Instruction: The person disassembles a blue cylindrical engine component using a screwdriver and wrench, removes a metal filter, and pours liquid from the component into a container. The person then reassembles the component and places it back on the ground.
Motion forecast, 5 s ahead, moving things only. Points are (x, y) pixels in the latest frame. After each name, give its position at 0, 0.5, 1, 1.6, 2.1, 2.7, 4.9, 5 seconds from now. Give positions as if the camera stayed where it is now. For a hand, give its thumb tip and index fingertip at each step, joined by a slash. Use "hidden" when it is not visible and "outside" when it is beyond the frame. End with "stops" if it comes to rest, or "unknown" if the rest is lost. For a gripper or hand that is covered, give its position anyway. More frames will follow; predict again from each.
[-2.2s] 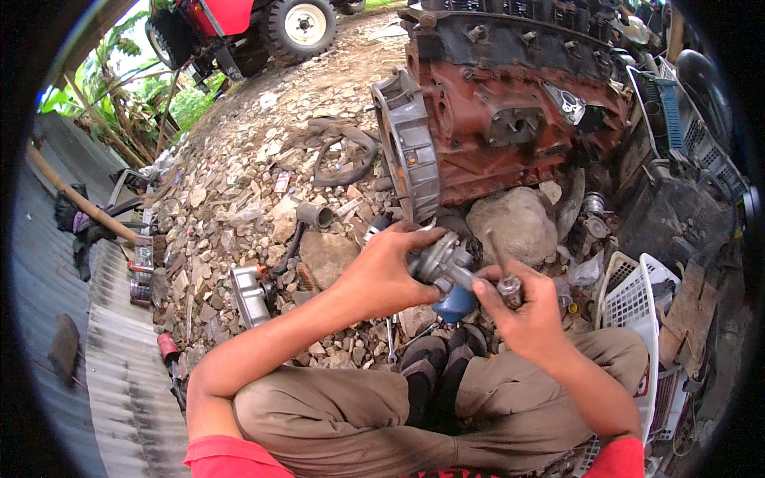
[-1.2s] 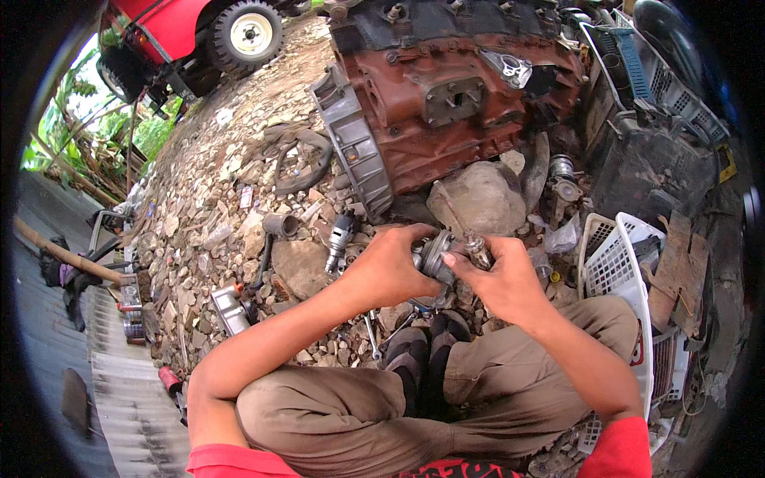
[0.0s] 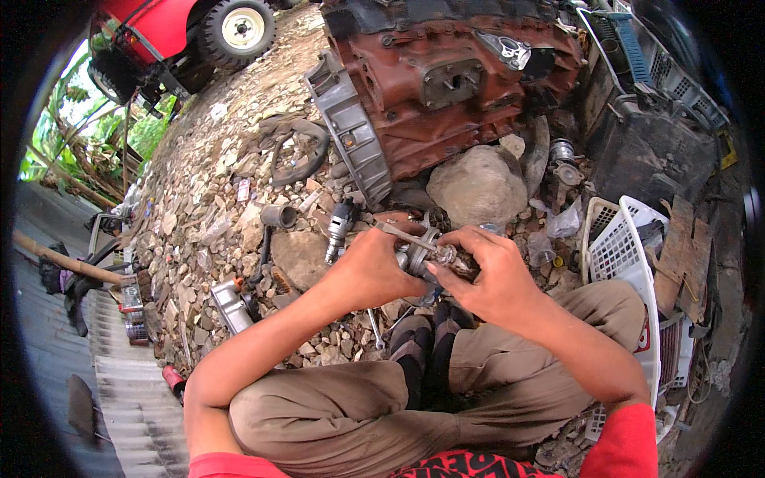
metal fuel pump: (418, 255) (421, 257) (419, 257) (362, 242) (279, 276) (310, 313) (322, 318) (321, 319)
flathead screwdriver: (440, 252) (440, 251) (443, 246) (458, 246) (361, 239) (329, 260) (319, 264) (317, 265)
left hand: (422, 285)/(420, 238) (426, 280)/(425, 236) (422, 284)/(420, 238) (358, 270)/(344, 228) (284, 285)/(269, 275) (304, 327)/(312, 320) (317, 336)/(322, 321) (317, 336)/(321, 322)
right hand: (441, 268)/(446, 249) (440, 270)/(448, 250) (441, 266)/(447, 243) (425, 263)/(438, 252) (351, 258)/(360, 249) (325, 277)/(333, 259) (315, 275)/(319, 265) (314, 276)/(317, 266)

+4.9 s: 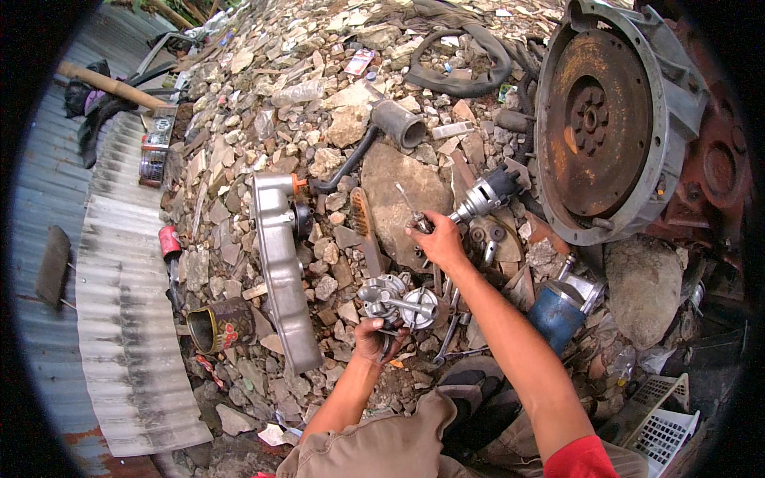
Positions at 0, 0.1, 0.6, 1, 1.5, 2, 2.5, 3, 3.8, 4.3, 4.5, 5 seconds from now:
metal fuel pump: (393, 301) (391, 302) (397, 298) (392, 294) (368, 200) (355, 343) (427, 384) (474, 393) (470, 424) (470, 425) (469, 425) (461, 424)
flathead screwdriver: (418, 219) (416, 219) (417, 217) (475, 242) (607, 345) (641, 332) (584, 360) (610, 410) (566, 464) (566, 443) (567, 436) (560, 427)
left hand: (377, 324)/(390, 303) (376, 324)/(389, 303) (371, 320)/(396, 296) (376, 325)/(390, 291) (356, 281)/(360, 169) (334, 375)/(345, 350) (396, 411)/(416, 353) (443, 399)/(466, 332) (436, 447)/(474, 380) (448, 459)/(468, 387) (453, 458)/(467, 389) (460, 457)/(463, 406)
right hand: (407, 231)/(417, 218) (406, 233)/(415, 219) (407, 232)/(420, 219) (465, 259)/(482, 230) (605, 373)/(621, 334) (634, 336)/(635, 315) (636, 324)/(606, 332) (647, 402)/(648, 383) (608, 459)/(586, 449) (620, 433)/(591, 427) (619, 425)/(591, 420) (605, 415)/(582, 411)

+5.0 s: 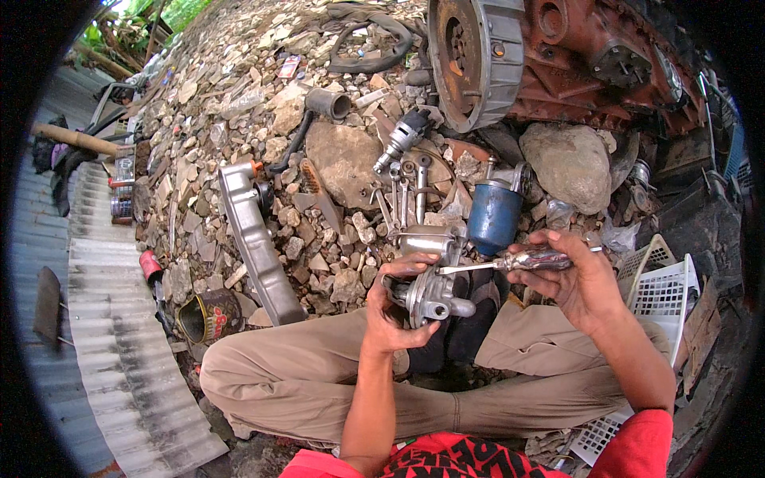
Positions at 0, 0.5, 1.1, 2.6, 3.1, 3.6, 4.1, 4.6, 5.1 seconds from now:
metal fuel pump: (427, 288) (424, 293) (423, 284) (433, 293) (439, 299) (437, 311) (438, 291) (442, 295) (440, 310)
flathead screwdriver: (520, 261) (521, 275) (564, 244) (505, 309) (512, 311) (509, 325) (513, 308) (511, 312) (514, 322)
glass sediment bowl: (423, 244) (422, 248) hidden (447, 251) (454, 263) (452, 273) (447, 255) (453, 258) (457, 268)
left hand: (441, 328)/(421, 268) (434, 325)/(417, 272) (403, 298)/(419, 249) (417, 321)/(425, 258) (424, 329)/(432, 268) (422, 341)/(434, 281) (428, 320)/(432, 262) (432, 323)/(439, 266) (422, 339)/(438, 278)
right hand: (555, 229)/(534, 241) (554, 251)/(532, 260) (604, 293)/(565, 259) (518, 320)/(493, 298) (527, 326)/(499, 304) (523, 341)/(494, 313) (528, 321)/(502, 295) (521, 323)/(493, 296) (529, 331)/(503, 313)

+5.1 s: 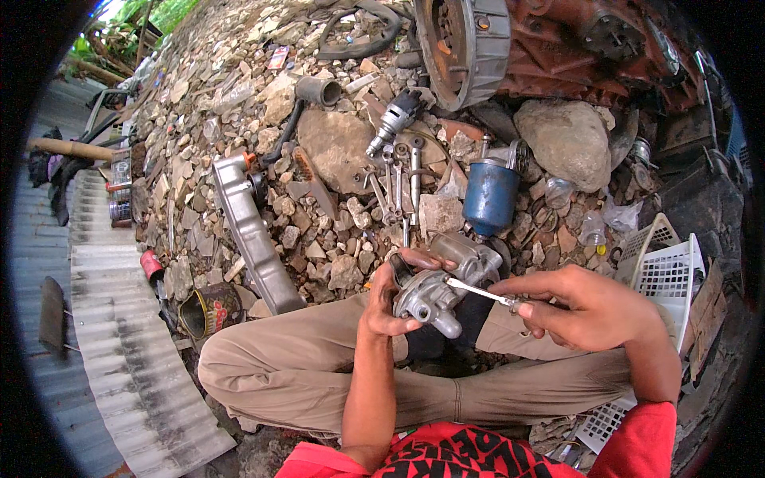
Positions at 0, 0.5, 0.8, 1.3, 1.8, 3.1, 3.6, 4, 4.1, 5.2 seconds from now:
metal fuel pump: (435, 293) (435, 297) (435, 299) (434, 305) (440, 295) (348, 246) (320, 226) (338, 214) (345, 213) (396, 189)
flathead screwdriver: (512, 304) (515, 303) (509, 307) (501, 315) (485, 296) (478, 234) (396, 228) (399, 233) (401, 232) hidden
glass sediment bowl: (451, 249) (451, 250) (448, 250) (443, 259) (442, 258) hidden hidden (309, 210) (314, 204) hidden
left hand: (417, 323)/(432, 260) (419, 327)/(434, 268) (423, 334)/(430, 268) (416, 344)/(428, 283) (441, 323)/(444, 277) (325, 228)/(335, 221) (328, 213)/(306, 235) (364, 217)/(330, 205) (369, 218)/(337, 202) (338, 194)/(380, 172)
right hand: (527, 313)/(501, 294) (529, 314)/(505, 299) (523, 320)/(499, 300) (519, 329)/(496, 305) (514, 323)/(498, 299) (478, 254)/(483, 225) (396, 240)/(404, 226) (409, 245)/(411, 228) (410, 244)/(412, 228) (430, 148)/(427, 158)

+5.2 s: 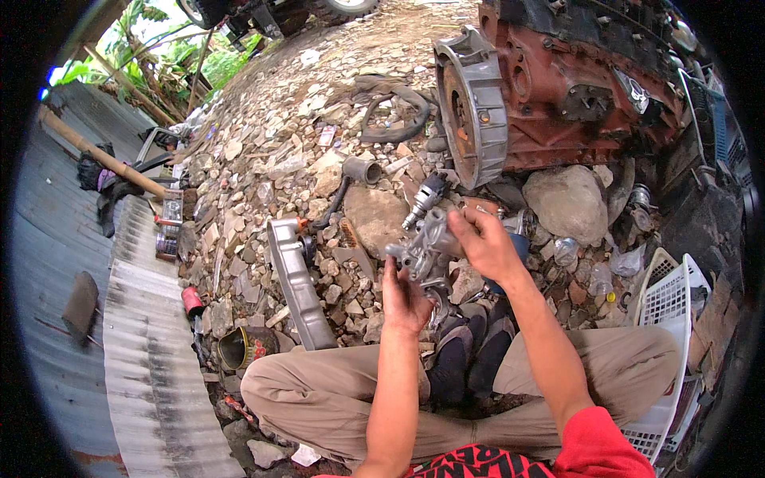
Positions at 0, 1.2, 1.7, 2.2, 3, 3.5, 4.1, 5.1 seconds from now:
metal fuel pump: (426, 251) (382, 273) (375, 277) (379, 272) (403, 276) (414, 281) (366, 285) (355, 290)
glass sediment bowl: hidden (395, 269) (390, 272) (390, 269) (368, 276) (376, 276) (386, 287) (376, 296)
left hand: (381, 253)/(414, 239) (366, 265)/(385, 257) (367, 270)/(362, 267) (359, 264)/(381, 257) (341, 269)/(365, 255) (351, 261)/(376, 255) (353, 279)/(359, 266) (349, 285)/(355, 264)
right hand: (448, 218)/(449, 227) (414, 257)/(420, 267) (412, 260)/(414, 278) (415, 248)/(424, 269) (455, 213)/(438, 247) (436, 232)/(444, 243) (416, 258)/(418, 279) (393, 309)/(401, 307)

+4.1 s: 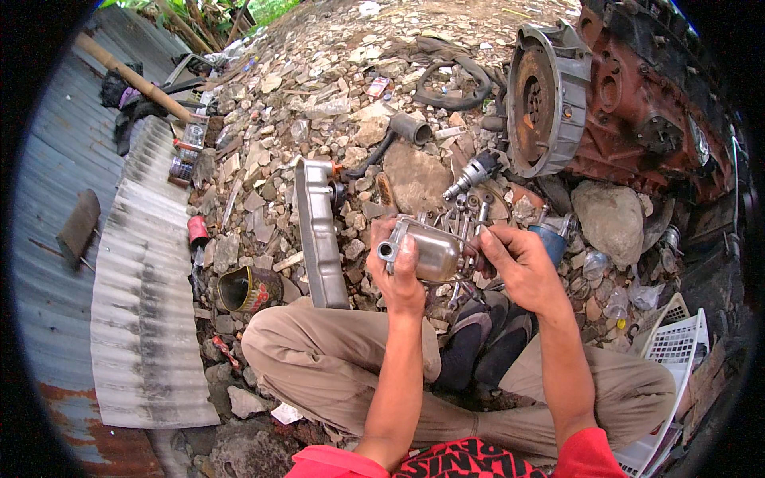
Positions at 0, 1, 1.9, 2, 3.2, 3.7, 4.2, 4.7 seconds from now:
metal fuel pump: (416, 250) (403, 253) (455, 243) (454, 243) (426, 238) stops
glass sediment bowl: (436, 257) (425, 264) (477, 245) (477, 245) (444, 237) stops
left hand: (405, 240)/(407, 227) (401, 246)/(405, 223) (456, 229)/(443, 230) (456, 229)/(444, 230) (418, 223)/(409, 228) (423, 224)/(407, 226) (426, 227)/(404, 226) (418, 223)/(410, 227)
right hand: (481, 233)/(472, 256) (445, 282)/(447, 282) (503, 224)/(484, 243) (503, 224)/(486, 244) (468, 229)/(453, 239) (466, 229)/(460, 241) (462, 232)/(454, 243) (463, 233)/(456, 237)

